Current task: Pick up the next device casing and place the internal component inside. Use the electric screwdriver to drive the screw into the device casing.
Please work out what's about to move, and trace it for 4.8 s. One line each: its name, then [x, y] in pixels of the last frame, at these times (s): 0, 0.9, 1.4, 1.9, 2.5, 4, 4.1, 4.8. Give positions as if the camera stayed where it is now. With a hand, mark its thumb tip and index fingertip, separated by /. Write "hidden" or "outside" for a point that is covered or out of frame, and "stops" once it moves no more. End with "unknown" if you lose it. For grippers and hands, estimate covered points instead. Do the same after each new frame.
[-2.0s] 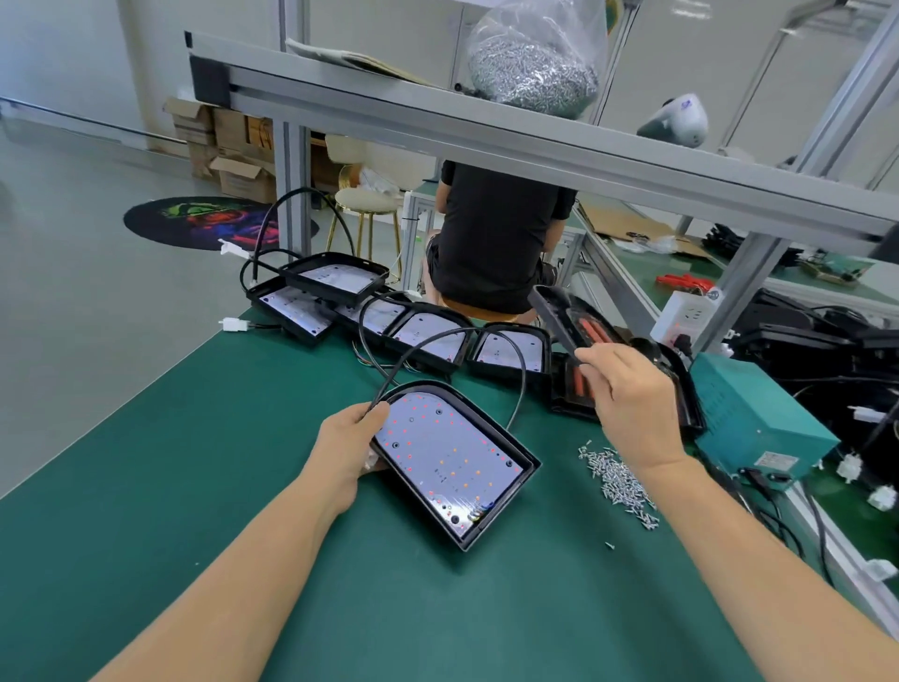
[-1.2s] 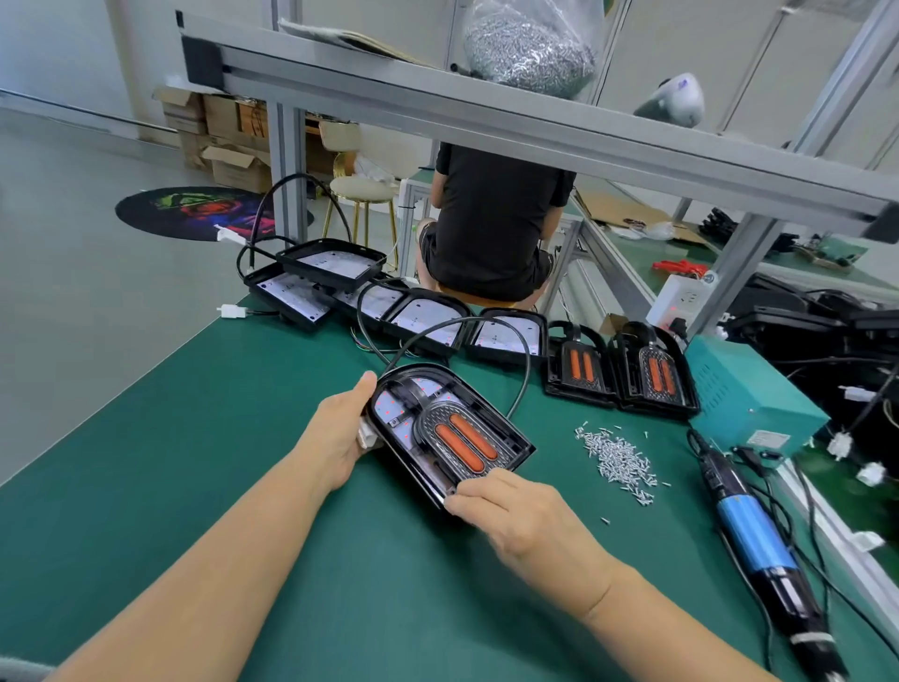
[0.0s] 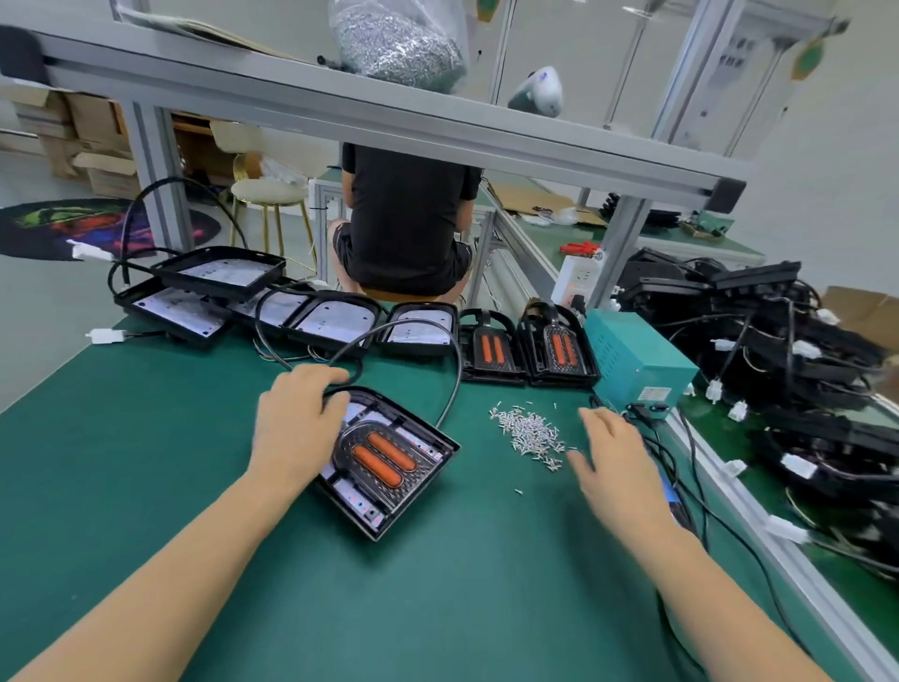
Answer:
blue and black electric screwdriver: [670, 492] [670, 492] [636, 462] [649, 475] [680, 408] [468, 314] stops
small silver screw: [518, 492] hidden hidden hidden hidden [357, 393] stops
left hand: [339, 392]/[344, 374] [519, 482]/[523, 479] [524, 474]/[528, 478] [534, 487]/[536, 483] [543, 451]/[554, 462] [359, 403]/[373, 397] [359, 404]/[374, 400] [366, 406]/[378, 407]
right hand: [572, 446]/[584, 406] [611, 461]/[630, 420] [615, 458]/[629, 424] [616, 479]/[642, 477] [630, 395]/[636, 392] [532, 279]/[543, 271] stops

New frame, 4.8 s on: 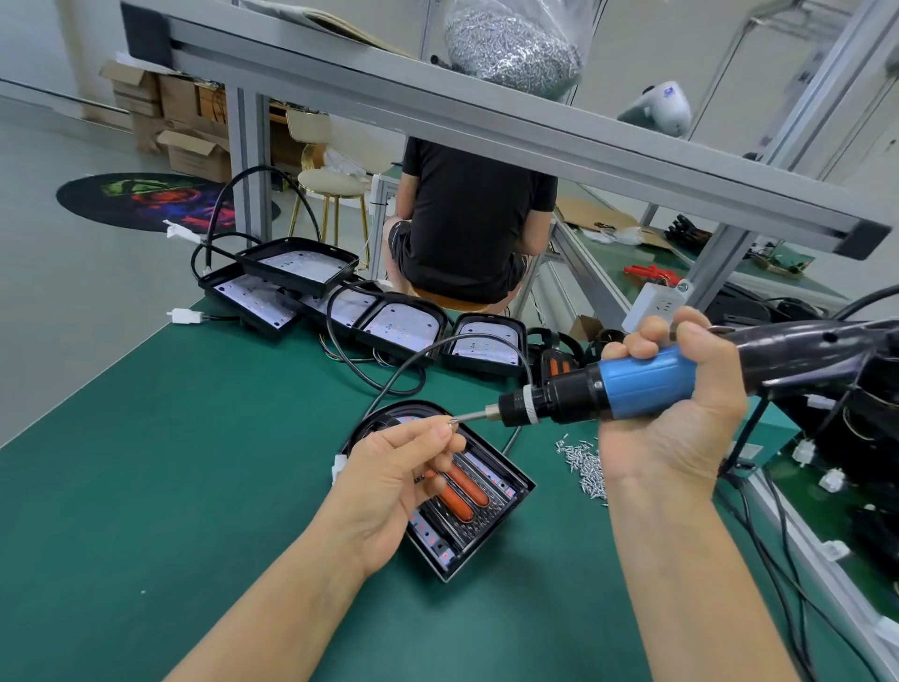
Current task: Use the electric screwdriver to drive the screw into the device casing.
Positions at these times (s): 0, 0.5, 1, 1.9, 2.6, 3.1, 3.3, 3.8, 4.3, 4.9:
blue and black electric screwdriver: [650, 381] [644, 381] [620, 387] [546, 371] [513, 362] [510, 354] [506, 355] [503, 362] [646, 409] [821, 519]
small silver screw: [449, 420] [445, 422] [432, 421] [417, 432] [409, 439] [417, 436] [416, 435] hidden hidden hidden
left hand: [452, 434]/[462, 435] [445, 431]/[457, 428] [430, 426]/[440, 420] [360, 425]/[353, 429] [361, 422]/[356, 425] [362, 423]/[357, 426] [361, 424]/[357, 428] [361, 425]/[358, 429] [361, 429]/[358, 426] [543, 422]/[553, 419]
right hand: [668, 329]/[679, 317] [658, 329]/[674, 316] [636, 334]/[647, 322] [543, 328]/[565, 304] [504, 321]/[522, 298] [496, 311]/[508, 321] [489, 321]/[504, 326] [480, 333]/[504, 326] [649, 364]/[689, 354] [832, 467]/[883, 461]

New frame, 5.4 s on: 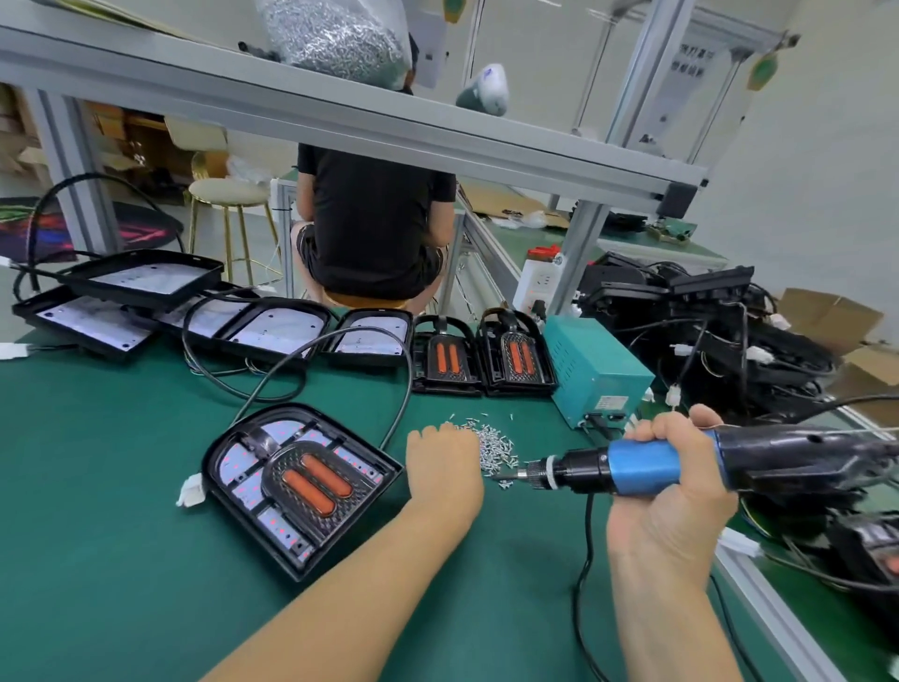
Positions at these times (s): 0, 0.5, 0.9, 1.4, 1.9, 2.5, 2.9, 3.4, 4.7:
blue and black electric screwdriver: [648, 465] [649, 471] [660, 462] [656, 438] [547, 389] [479, 370] [483, 375] [492, 382] [465, 402]
small silver screw: hidden hidden hidden hidden hidden [301, 415] [314, 415] [309, 421] [355, 467]
left hand: [456, 459]/[458, 451] [465, 450]/[462, 463] [475, 438]/[478, 447] [411, 397]/[431, 400] [318, 393]/[328, 392] [303, 420]/[314, 417] [317, 422]/[326, 417] [323, 428]/[331, 428] [343, 435]/[348, 445]
right hand: [653, 417]/[690, 412] [653, 420]/[693, 419] [663, 414]/[706, 413] [675, 384]/[698, 388] [566, 333]/[582, 327] [493, 315]/[514, 312] [496, 322]/[517, 317] [499, 333]/[524, 324] [462, 354]/[483, 347]

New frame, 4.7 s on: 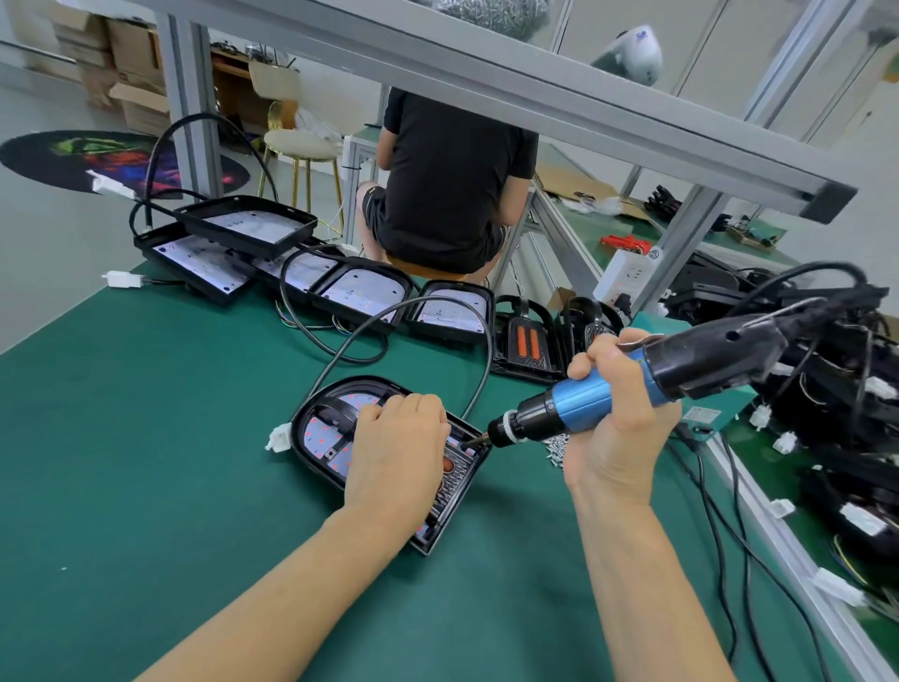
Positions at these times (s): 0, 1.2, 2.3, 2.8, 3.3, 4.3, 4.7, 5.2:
blue and black electric screwdriver: [590, 398] [757, 494] [848, 490] [798, 440] [642, 391] [418, 383] [410, 383] [500, 393]
small silver screw: hidden hidden [595, 454] [541, 431] [412, 422] [297, 460] [295, 460] hidden
left hand: [439, 408]/[441, 420] [538, 415]/[538, 427] [580, 446]/[592, 440] [528, 438]/[542, 427] [408, 431]/[414, 425] [311, 436]/[313, 441] [309, 437]/[313, 444] [307, 447]/[314, 448]
right hand: [593, 347]/[620, 343] [783, 442]/[819, 440] [898, 439]/outside [852, 384]/[855, 393] [686, 325]/[692, 335] [421, 327]/[423, 322] [410, 328]/[413, 336] [519, 337]/[539, 333]

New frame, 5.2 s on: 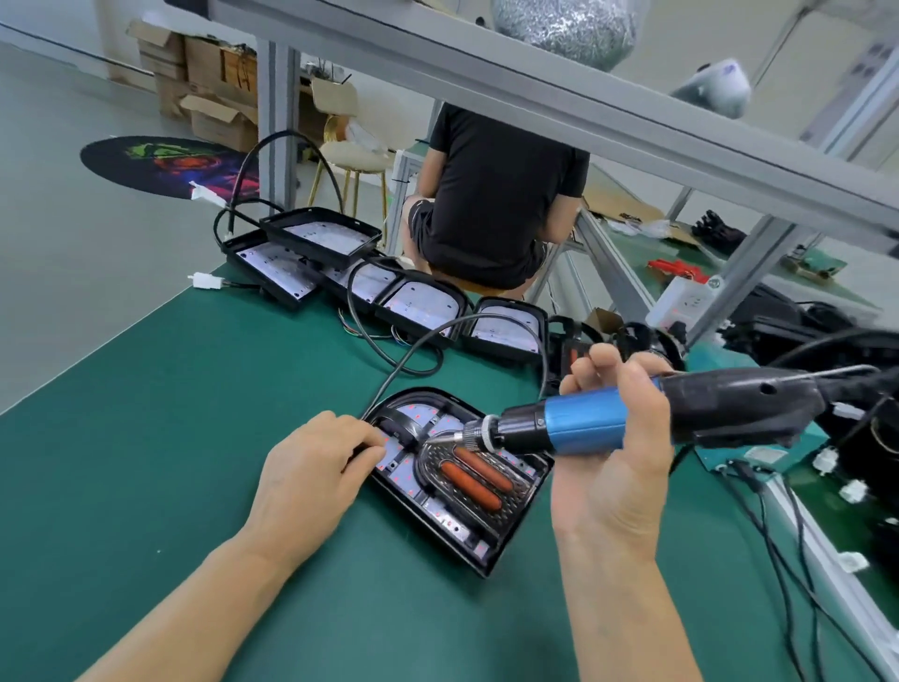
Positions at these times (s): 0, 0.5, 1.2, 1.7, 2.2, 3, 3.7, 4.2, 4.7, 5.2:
blue and black electric screwdriver: [587, 420] [842, 544] [865, 536] [856, 530] [821, 501] [812, 506] outside [752, 474] [660, 490] [637, 495]
small silver screw: hidden hidden hidden [592, 489] [595, 496] [601, 495] [633, 459] [525, 511] [492, 545] [486, 555]
left hand: [375, 454]/[383, 456] [593, 434]/[596, 440] [587, 469]/[604, 487] [587, 463]/[586, 461] [588, 486]/[592, 481] [587, 481]/[591, 489] [604, 425]/[613, 443] [394, 515]/[450, 480] [422, 541]/[449, 527] [424, 538]/[448, 527]
right hand: [610, 367]/[632, 364] [798, 487]/[857, 488] [832, 482]/[864, 489] [838, 484]/[841, 488] [788, 444]/[812, 456] [778, 451]/[800, 463] [890, 431]/outside [713, 405]/[721, 389] [634, 410]/[656, 391] [611, 407]/[634, 398]

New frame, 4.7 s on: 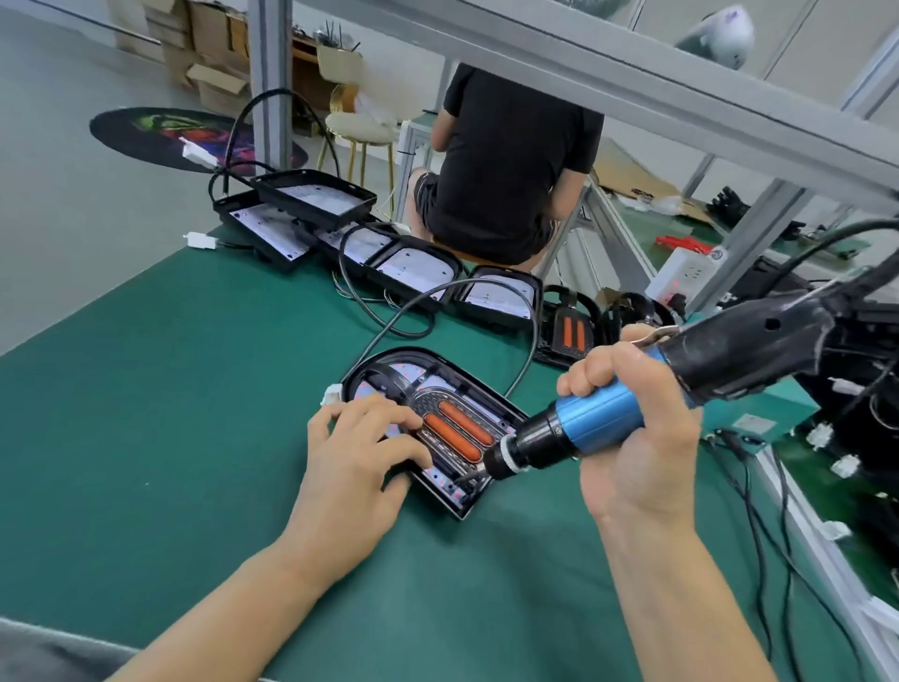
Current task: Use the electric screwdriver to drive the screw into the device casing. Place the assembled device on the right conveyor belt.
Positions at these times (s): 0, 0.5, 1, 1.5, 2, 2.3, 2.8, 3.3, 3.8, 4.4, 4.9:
blue and black electric screwdriver: [601, 415] [574, 415] [569, 414] [808, 411] [806, 501] [735, 513] [711, 511] [703, 512] [715, 501] stops
left hand: [401, 489]/[425, 475] [402, 486]/[424, 475] [400, 486]/[423, 478] [395, 477]/[426, 474] [392, 474]/[423, 473] [393, 472]/[425, 476] [383, 479]/[423, 478] [383, 478]/[424, 476] [353, 407]/[337, 355] [409, 418]/[335, 365] [361, 365]/[344, 340]
right hand: [601, 357]/[625, 339] [577, 353]/[600, 344] [573, 351]/[598, 360] [845, 316]/[835, 333] [727, 440]/[769, 445] [671, 463]/[732, 476] [659, 454]/[701, 489] [655, 431]/[710, 444] [506, 347]/[548, 356] [450, 400]/[459, 379] [476, 403]/[466, 401]

